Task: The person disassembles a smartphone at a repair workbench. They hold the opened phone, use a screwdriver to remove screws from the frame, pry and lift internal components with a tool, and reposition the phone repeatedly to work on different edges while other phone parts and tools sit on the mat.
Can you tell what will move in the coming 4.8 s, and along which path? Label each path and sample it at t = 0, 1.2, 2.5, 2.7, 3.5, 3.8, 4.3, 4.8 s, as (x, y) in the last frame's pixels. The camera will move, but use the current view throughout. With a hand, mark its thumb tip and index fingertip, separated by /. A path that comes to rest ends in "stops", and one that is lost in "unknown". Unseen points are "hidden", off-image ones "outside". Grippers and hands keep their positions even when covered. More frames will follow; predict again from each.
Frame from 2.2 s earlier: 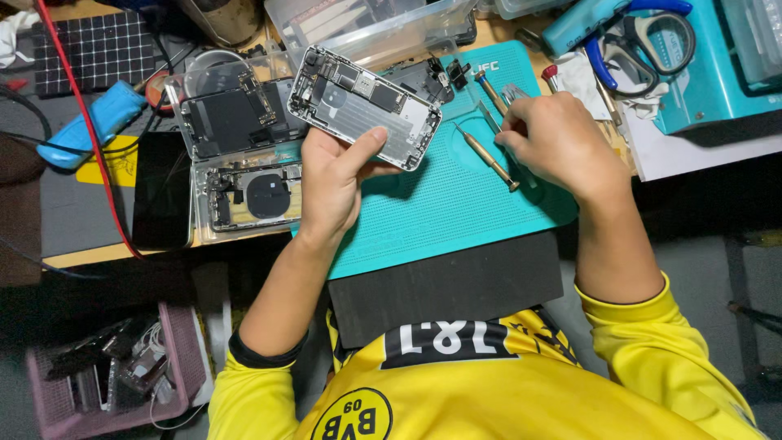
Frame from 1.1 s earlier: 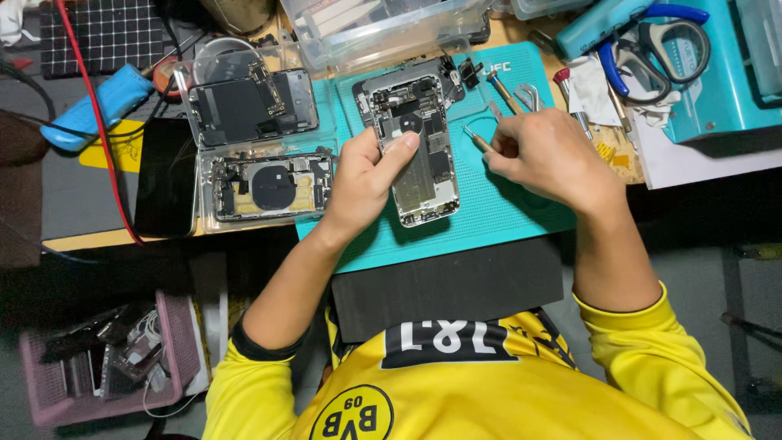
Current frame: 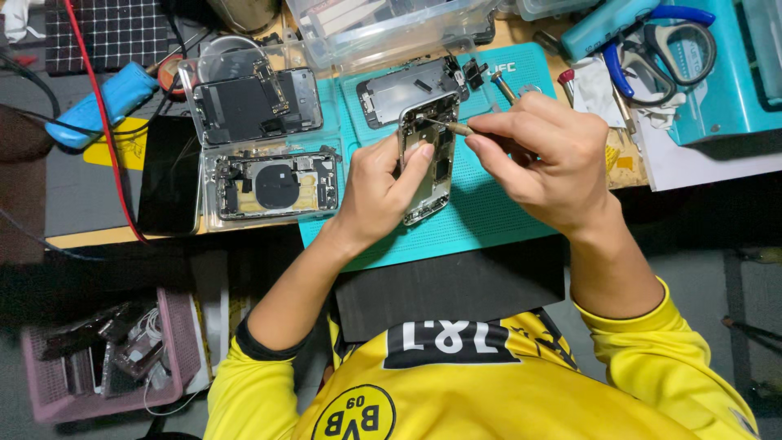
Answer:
opened silver phone housing: (428, 159) (417, 134) (421, 126) (421, 125) (424, 159) (439, 178) stops
gold precision screwdriver: (487, 137) (488, 139) (487, 125) (492, 125) (502, 116) (496, 100) (474, 104) (476, 103)
left hand: (427, 148)/(421, 152) (418, 147)/(415, 111) (419, 140)/(417, 122) (418, 139)/(417, 122) (420, 146)/(417, 149) (440, 158)/(447, 163) stops
right hand: (473, 136)/(481, 124) (468, 136)/(468, 124) (469, 130)/(473, 112) (468, 118)/(469, 115) (474, 114)/(508, 81) (459, 105)/(516, 46) (450, 116)/(473, 52) (447, 117)/(485, 47)

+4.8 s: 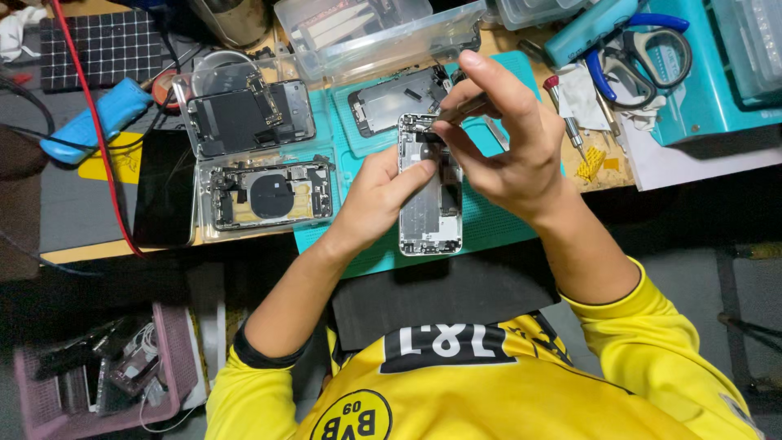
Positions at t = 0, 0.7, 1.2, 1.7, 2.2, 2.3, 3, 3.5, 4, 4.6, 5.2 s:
opened silver phone housing: (430, 185) (430, 185) (429, 181) (429, 179) (430, 180) (431, 181) (430, 179) (430, 179) (431, 181) (395, 164) (330, 143)
gold precision screwdriver: (464, 109) (464, 114) (461, 109) (458, 108) (461, 107) (464, 106) (464, 107) (464, 106) (464, 107) (496, 75) (399, 55)
left hand: (428, 166)/(439, 164) (430, 166)/(440, 168) (428, 161)/(439, 160) (429, 161)/(437, 164) (427, 162)/(435, 167) (429, 161)/(439, 164) (427, 159)/(437, 164) (428, 160)/(438, 164) (427, 162)/(438, 165) (393, 146)/(400, 138) (296, 128)/(317, 118)
right hand: (438, 123)/(470, 55) (436, 128)/(470, 71) (437, 122)/(477, 60) (435, 124)/(477, 56) (433, 128)/(480, 57) (433, 120)/(478, 49) (434, 117)/(475, 56) (436, 118)/(477, 52) (439, 121)/(483, 52) (464, 97)/(536, 20) (391, 71)/(401, 64)

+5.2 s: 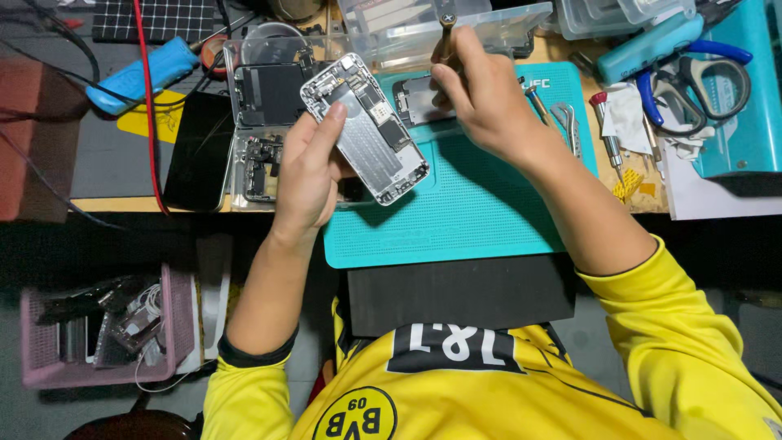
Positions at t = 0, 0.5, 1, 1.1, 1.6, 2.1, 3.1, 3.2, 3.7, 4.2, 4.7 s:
opened silver phone housing: (365, 130) (456, 157) (458, 149) (462, 151) (467, 154) (471, 172) (470, 172) (469, 172) (456, 169) stops
gold precision screwdriver: (447, 51) (558, 75) (600, 98) (584, 103) (532, 110) (531, 119) (519, 127) (520, 126) (519, 123) (526, 116) (518, 121)
left hand: (335, 110)/(356, 103) (449, 128)/(464, 128) (457, 125)/(465, 113) (462, 131)/(469, 119) (466, 132)/(476, 124) (468, 138)/(456, 149) (466, 138)/(459, 148) (465, 137)/(464, 146) (456, 137)/(458, 122) (458, 138)/(460, 116) (454, 139)/(450, 114)
right hand: (436, 66)/(447, 61) (531, 84)/(543, 72) (585, 99)/(599, 83) (573, 108)/(588, 91) (525, 112)/(532, 103) (520, 122)/(534, 111) (502, 128)/(524, 112) (499, 128)/(527, 104) (498, 119)/(536, 111) (516, 105)/(546, 101) (500, 117)/(529, 97)

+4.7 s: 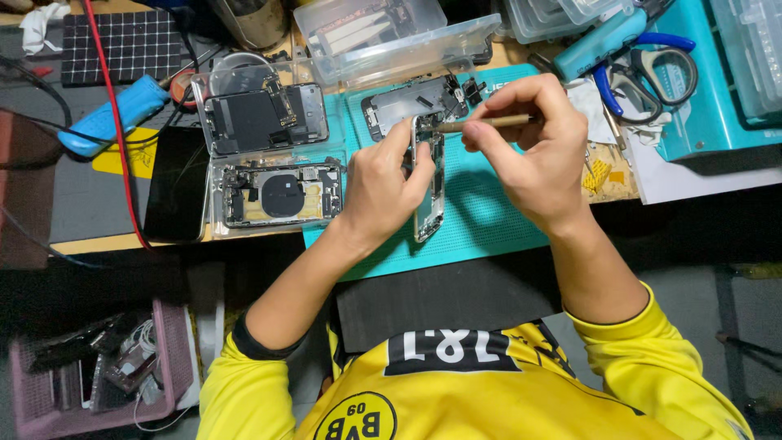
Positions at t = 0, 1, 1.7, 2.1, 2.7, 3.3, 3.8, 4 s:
right hand: (468, 121)/(492, 100) (468, 128)/(498, 98) (469, 125)/(495, 101) (460, 137)/(485, 107) (462, 133)/(493, 100) stops

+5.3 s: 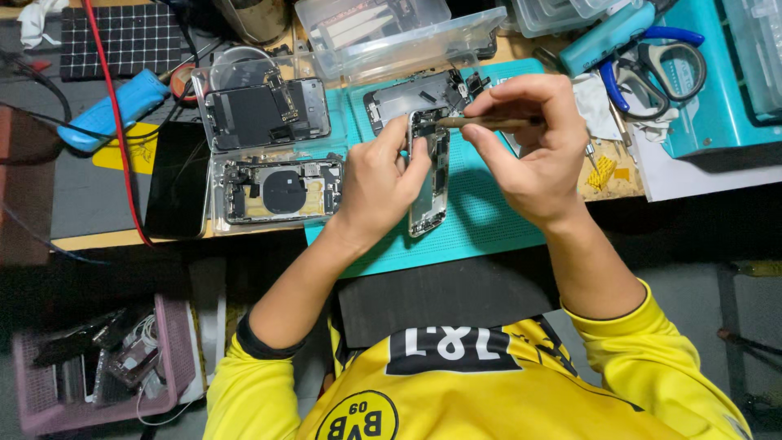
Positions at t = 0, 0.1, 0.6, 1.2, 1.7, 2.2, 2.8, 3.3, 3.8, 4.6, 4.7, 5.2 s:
opened silver phone housing: (430, 174) (427, 171) (423, 172) (402, 161) (324, 145) (298, 146) (397, 145) (413, 144) (415, 145) (423, 143) stops
gold precision screwdriver: (486, 121) (490, 118) (471, 115) (503, 98) (484, 44) (421, 59) (506, 61) (488, 117) (456, 137) (478, 121) (477, 123) (470, 123)
left hand: (422, 142)/(419, 136) (419, 138)/(413, 137) (413, 136)/(407, 136) (389, 126)/(388, 116) (301, 111)/(302, 95) (271, 116)/(272, 103) (388, 109)/(372, 115) (405, 115)/(404, 88) (408, 114)/(405, 91) (414, 117)/(410, 89) stops
right hand: (468, 128)/(502, 98) (473, 125)/(513, 87) (456, 124)/(490, 76) (483, 108)/(543, 41) (457, 59)/(464, 48) (410, 67)/(422, 57) (489, 60)/(488, 57) (486, 120)/(491, 96) (461, 141)/(473, 130) (468, 120)/(465, 101) (464, 120)/(462, 103) (454, 118)/(454, 103)

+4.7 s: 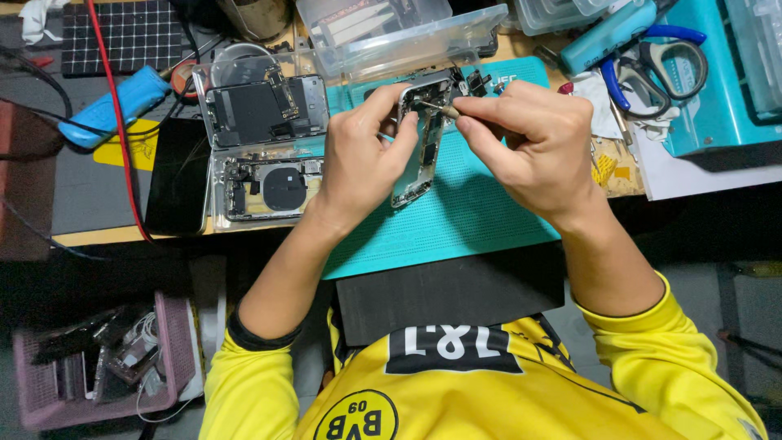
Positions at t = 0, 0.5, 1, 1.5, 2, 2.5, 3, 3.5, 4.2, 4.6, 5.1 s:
left hand: (413, 114)/(412, 86) (415, 115)/(414, 87) (415, 117)/(413, 89) (426, 122)/(419, 93) stops
right hand: (465, 117)/(463, 100) (455, 116)/(455, 100) (452, 116)/(452, 100) (461, 117)/(464, 115) (468, 116)/(470, 121) (461, 132)/(468, 108) (471, 133)/(470, 114) (465, 131)/(459, 112) (469, 122)/(461, 110) (464, 126)/(456, 116) (464, 128)/(460, 110)

